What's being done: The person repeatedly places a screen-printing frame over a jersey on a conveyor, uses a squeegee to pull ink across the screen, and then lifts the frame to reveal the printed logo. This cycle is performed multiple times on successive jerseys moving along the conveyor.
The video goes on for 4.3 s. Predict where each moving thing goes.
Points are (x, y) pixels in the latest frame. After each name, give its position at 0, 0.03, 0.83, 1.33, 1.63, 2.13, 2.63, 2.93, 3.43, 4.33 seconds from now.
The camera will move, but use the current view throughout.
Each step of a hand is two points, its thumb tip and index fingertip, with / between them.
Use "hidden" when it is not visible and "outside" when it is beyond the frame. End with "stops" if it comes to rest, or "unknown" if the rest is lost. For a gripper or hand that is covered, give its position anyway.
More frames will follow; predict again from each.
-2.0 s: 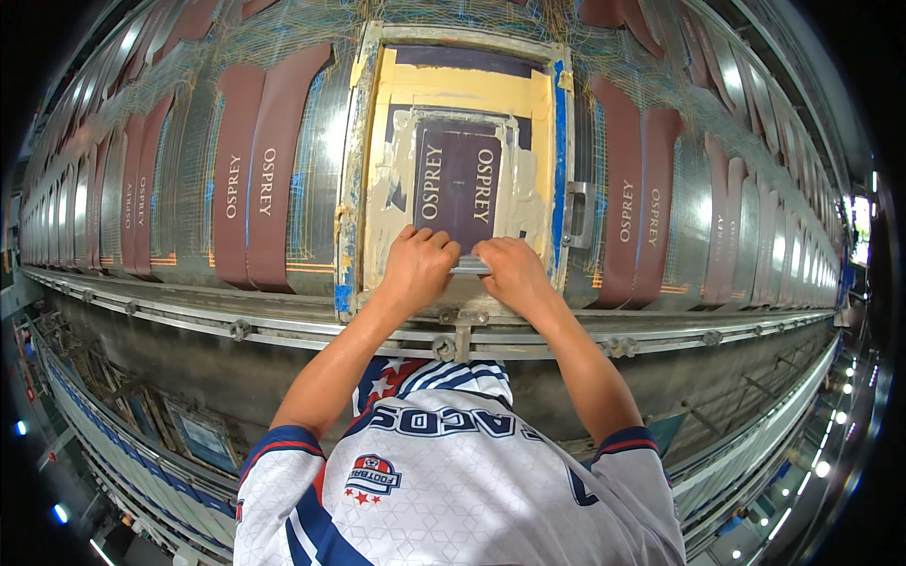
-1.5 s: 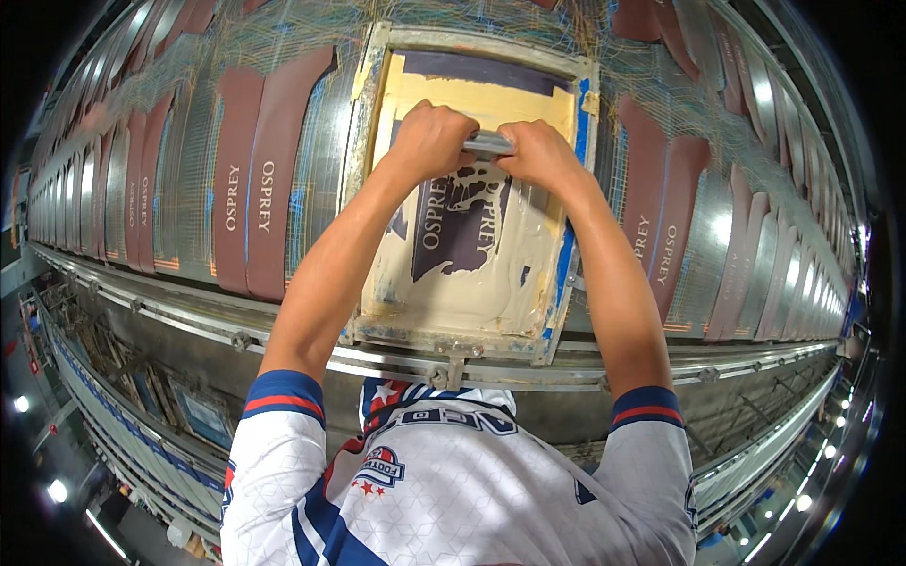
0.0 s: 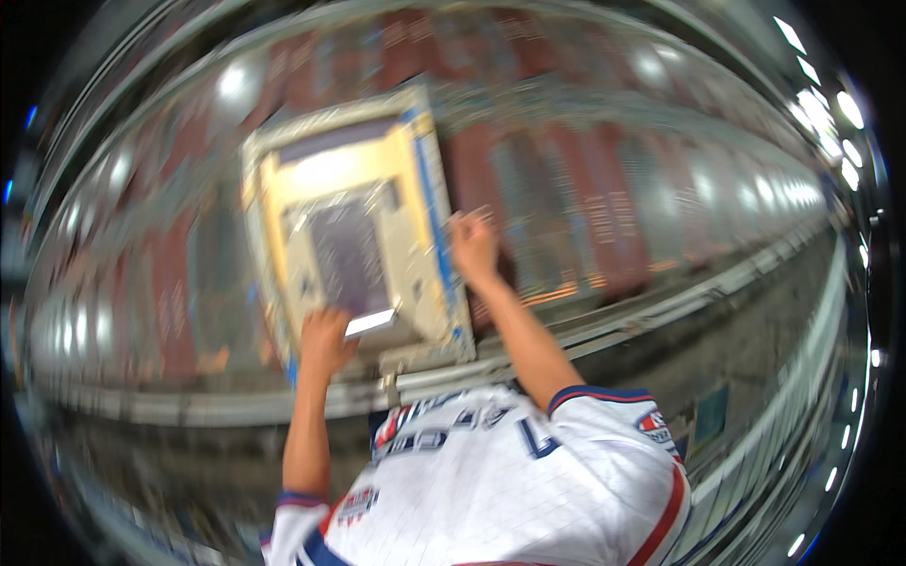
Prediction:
screen-printing frame with yellow and blue tape: (354, 238) (361, 225) (374, 250) (357, 244) (357, 244) (357, 244) (357, 244) (357, 244) (357, 244) (361, 257)
metal-handled squeegee: (364, 325) (367, 307) (374, 313) (356, 202) (363, 257) (361, 214) (365, 272) (366, 306) (354, 198) (374, 322)
left hand: (358, 332)/(353, 317) (358, 325)/(353, 312) (353, 311)/(358, 300) (347, 217)/(345, 206) (350, 270)/(349, 260) (350, 230)/(349, 218) (353, 287)/(350, 272) (353, 313)/(350, 302) (345, 210)/(343, 201) (357, 334)/(356, 321)
right hand: (461, 209)/(464, 221) (463, 206)/(466, 217) (470, 219)/(478, 227) (370, 209)/(373, 197) (383, 262)/(381, 254) (378, 224)/(378, 214) (382, 275)/(377, 264) (384, 304)/(382, 294) (370, 205)/(372, 196) (461, 213)/(473, 215)

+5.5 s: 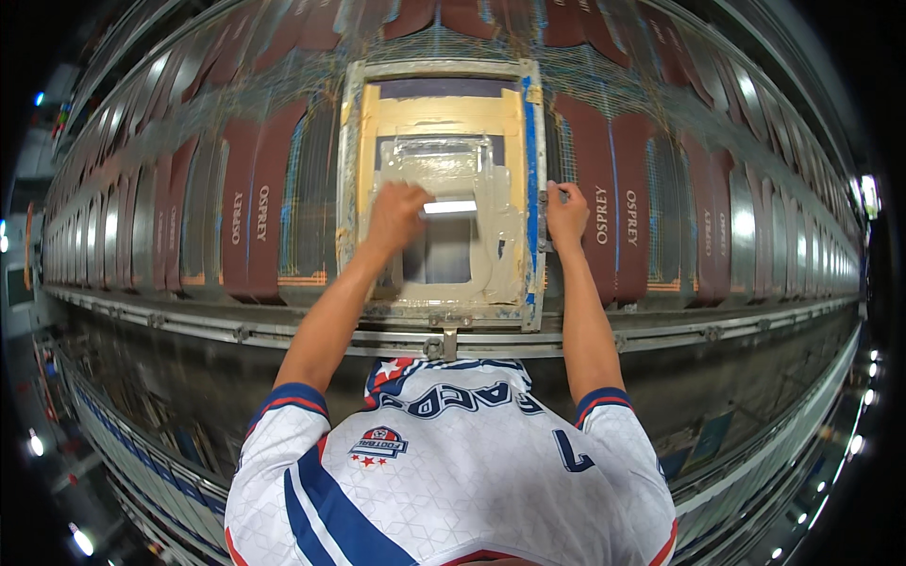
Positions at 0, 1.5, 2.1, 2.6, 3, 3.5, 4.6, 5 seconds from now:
screen-printing frame with yellow and blue tape: (440, 190) (267, 210) (275, 213) (274, 204) (266, 202) stops
metal-handled squeegee: (443, 208) (256, 258) (234, 246) (255, 210) (263, 157) (255, 272) (253, 270) (259, 197)
left hand: (423, 220)/(431, 207) (254, 254)/(258, 256) (237, 262)/(231, 263) (247, 216)/(244, 209) (257, 167)/(255, 159) (249, 274)/(246, 261) (245, 273)/(243, 263) (250, 207)/(249, 199)
right hand: (552, 183)/(557, 189) (341, 179)/(353, 181) (350, 177)/(361, 181) (337, 181)/(351, 179) (270, 167)/(278, 157) (270, 273)/(265, 264) (269, 273)/(263, 262) (272, 205)/(275, 195)

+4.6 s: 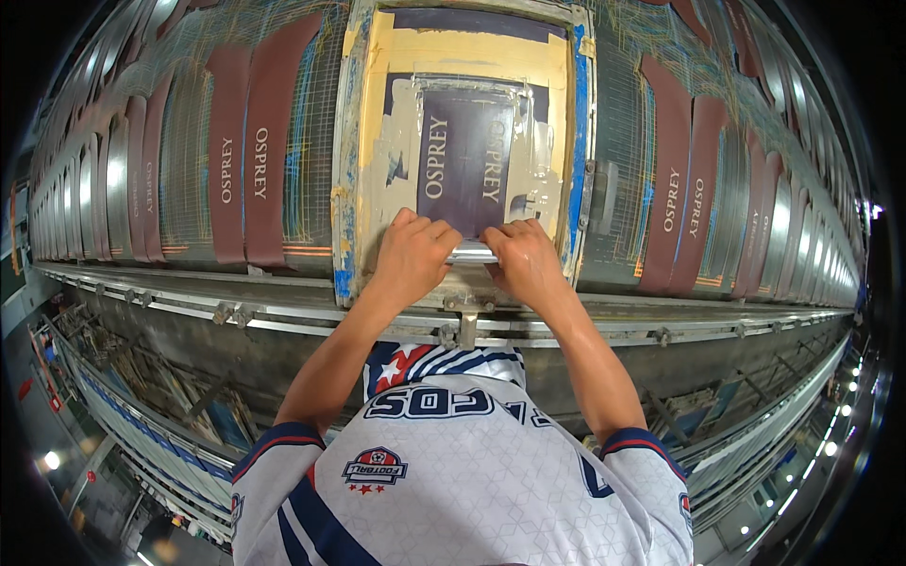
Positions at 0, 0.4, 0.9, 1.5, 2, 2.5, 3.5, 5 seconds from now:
screen-printing frame with yellow and blue tape: (464, 147) (464, 147) (464, 147) (465, 150) (382, 141) (255, 157) (264, 149) (264, 149)
metal-handled squeegee: (469, 253) (475, 143) (475, 89) (476, 249) (387, 251) (251, 292) (255, 103) (251, 245)
left hand: (446, 255)/(453, 242) (456, 156)/(456, 142) (460, 108)/(460, 91) (446, 258)/(451, 242) (356, 254)/(360, 241) (235, 289)/(237, 280) (244, 121)/(243, 109) (240, 249)/(240, 240)
right hand: (493, 257)/(495, 244) (499, 160)/(504, 146) (494, 108)/(500, 98) (602, 155)/(610, 154) (537, 134)/(541, 142) (375, 119)/(389, 127) (268, 115)/(273, 103) (268, 248)/(262, 238)

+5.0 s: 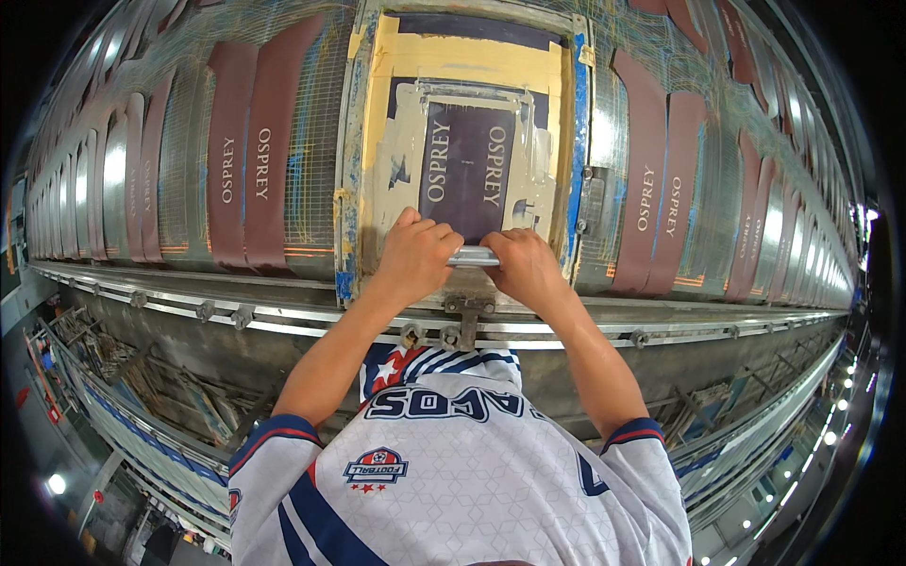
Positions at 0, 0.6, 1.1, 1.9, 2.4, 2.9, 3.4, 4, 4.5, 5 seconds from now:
screen-printing frame with yellow and blue tape: (464, 150) (464, 150) (464, 150) (337, 142) (272, 150) stops
metal-handled squeegee: (470, 256) (479, 93) (470, 250) (332, 243) (262, 287) (260, 135) (259, 135) (263, 100) (256, 216) (265, 102)
left hand: (447, 259)/(453, 249) (464, 107)/(461, 94) (445, 252)/(452, 242) (310, 254)/(315, 237) (247, 288)/(246, 280) (241, 144)/(242, 134) (249, 152)/(247, 141) (252, 117)/(250, 108) (247, 221)/(244, 212) (252, 123)/(250, 113)
right hand: (491, 261)/(493, 250) (494, 110)/(500, 97) (481, 263)/(488, 228) (487, 127)/(487, 140) (390, 125)/(402, 133) (296, 117)/(316, 101) (270, 150)/(277, 137) (273, 113)/(281, 101) (270, 219)/(269, 210) (275, 115)/(282, 102)

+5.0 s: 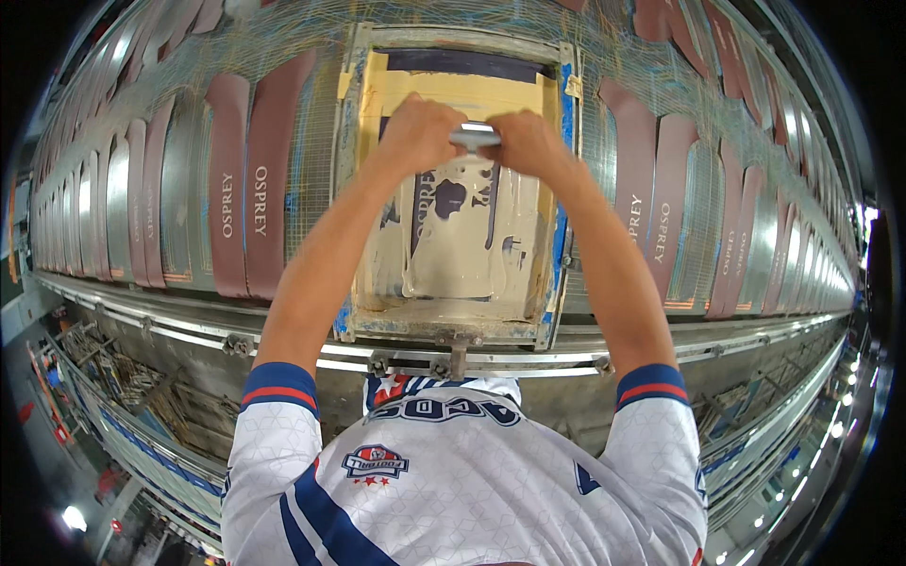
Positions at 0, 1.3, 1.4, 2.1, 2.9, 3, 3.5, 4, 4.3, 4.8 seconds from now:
screen-printing frame with yellow and blue tape: (457, 184) (450, 193) (432, 190) (264, 192) (266, 183) stops
metal-handled squeegee: (473, 134) (454, 297) (441, 294) (262, 306) (255, 134) (263, 128) (265, 256) (270, 133) (269, 265) (269, 127)
left hand: (455, 153)/(452, 141) (427, 304)/(436, 287) (415, 301)/(423, 285) (245, 313)/(249, 302) (248, 147)/(245, 137) (254, 144)/(251, 134) (254, 256)/(253, 247) (259, 149)/(256, 140) (259, 264)/(256, 253) (260, 144)/(255, 134)
right hand: (484, 152)/(490, 139) (597, 180)/(600, 186) (588, 178)/(591, 183) (374, 161)/(382, 166) (263, 148)/(273, 131) (273, 143)/(282, 129) (280, 257)/(280, 247) (285, 148)/(290, 135) (286, 261)/(283, 254) (282, 141)/(288, 131)

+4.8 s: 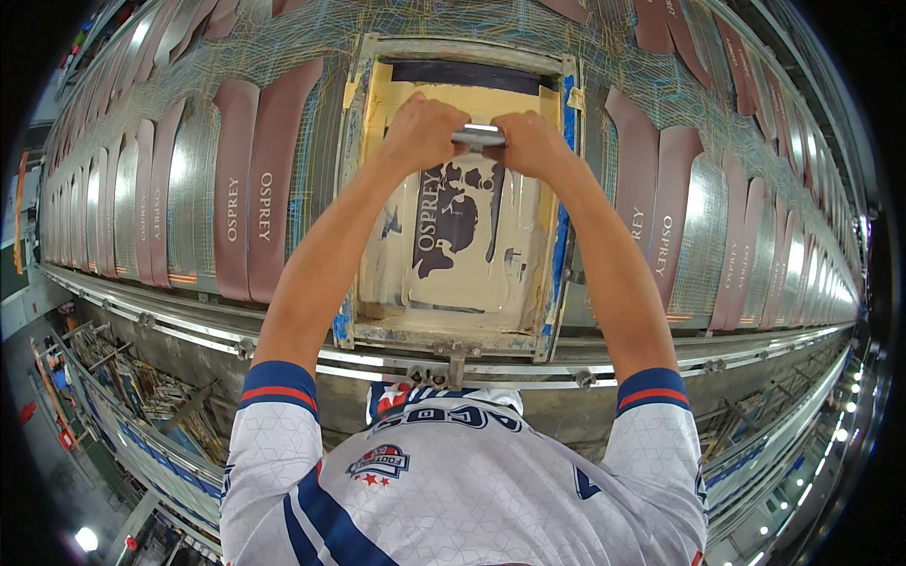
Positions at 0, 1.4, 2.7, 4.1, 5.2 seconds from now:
screen-printing frame with yellow and blue tape: (459, 195) (388, 191) (272, 190) stops
metal-handled squeegee: (476, 136) (395, 291) (264, 160) (222, 293) (214, 293)
left hand: (461, 152)/(455, 139) (365, 296)/(373, 279) (251, 172)/(249, 162) (216, 297)/(217, 285) (212, 292)/(212, 281)
right hand: (491, 155)/(498, 147) (538, 186)/(543, 191) (531, 309)/(544, 301) (545, 368)/(553, 364) (548, 361)/(553, 369)

